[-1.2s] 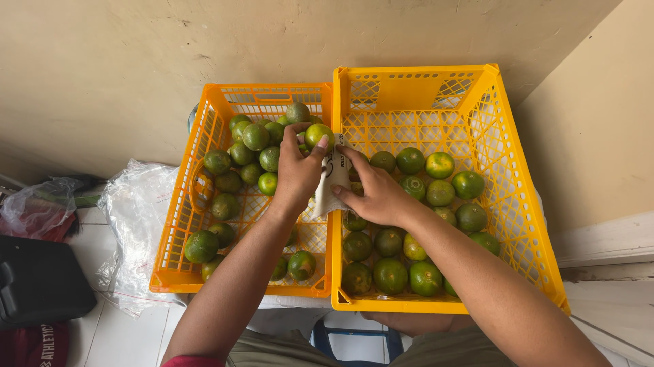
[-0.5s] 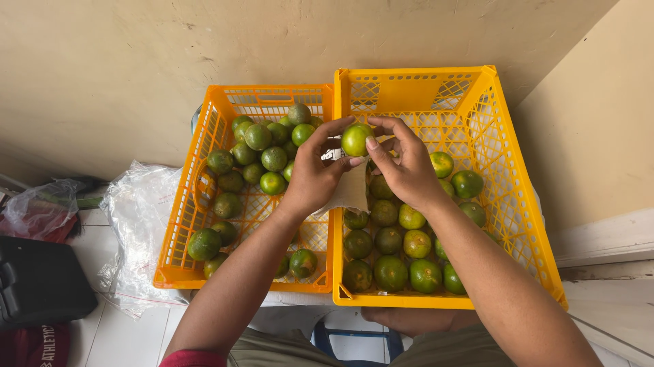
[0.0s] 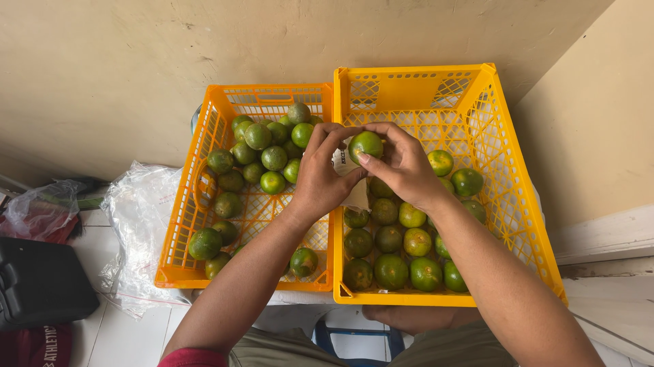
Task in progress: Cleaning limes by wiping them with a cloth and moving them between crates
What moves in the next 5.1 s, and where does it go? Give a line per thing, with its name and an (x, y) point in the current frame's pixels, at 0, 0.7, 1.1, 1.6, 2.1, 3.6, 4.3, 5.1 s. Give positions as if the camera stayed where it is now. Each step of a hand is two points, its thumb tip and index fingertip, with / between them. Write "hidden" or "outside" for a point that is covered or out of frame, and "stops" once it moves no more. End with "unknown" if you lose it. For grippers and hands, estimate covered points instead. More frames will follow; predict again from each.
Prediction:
shiny yellow-green lime: (366, 147) (419, 125) (458, 143) (460, 153) hidden hidden (465, 160) (465, 160)
left hand: (372, 167)/(360, 126) (402, 162)/(400, 136) (444, 186)/(448, 157) (440, 187)/(445, 159) (439, 190)/(444, 160) (442, 183)/(440, 157) (323, 140)/(324, 125) (289, 239)/(279, 227)
right hand: (362, 156)/(362, 130) (421, 127)/(420, 104) (464, 147)/(458, 131) (468, 159)/(463, 146) (464, 164)/(463, 155) (465, 156)/(458, 146) (366, 150)/(361, 133) (296, 222)/(276, 207)

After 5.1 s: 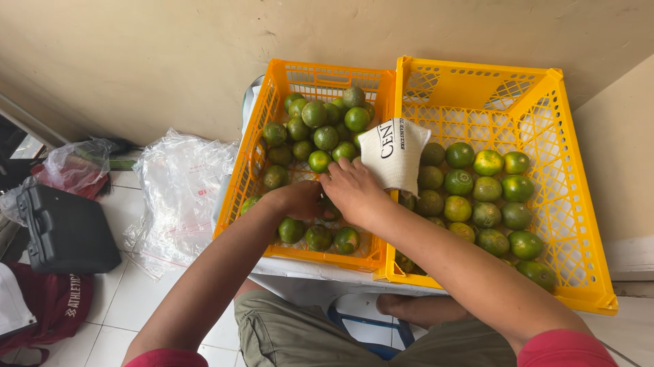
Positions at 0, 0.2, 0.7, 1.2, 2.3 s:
white printed cloth: (394, 153) (401, 146) (435, 140) (447, 136) (442, 144)
dull green lime: (329, 209) (329, 195) (376, 136) (443, 105) (441, 133)
left hand: (336, 215)/(324, 204) (331, 205)/(324, 183) (363, 133)/(374, 123) (441, 116)/(449, 85) (439, 150)/(446, 118)
right hand: (347, 199)/(330, 183) (378, 189)/(361, 159) (464, 108)/(462, 134) (469, 130)/(466, 99) (466, 134)/(457, 104)

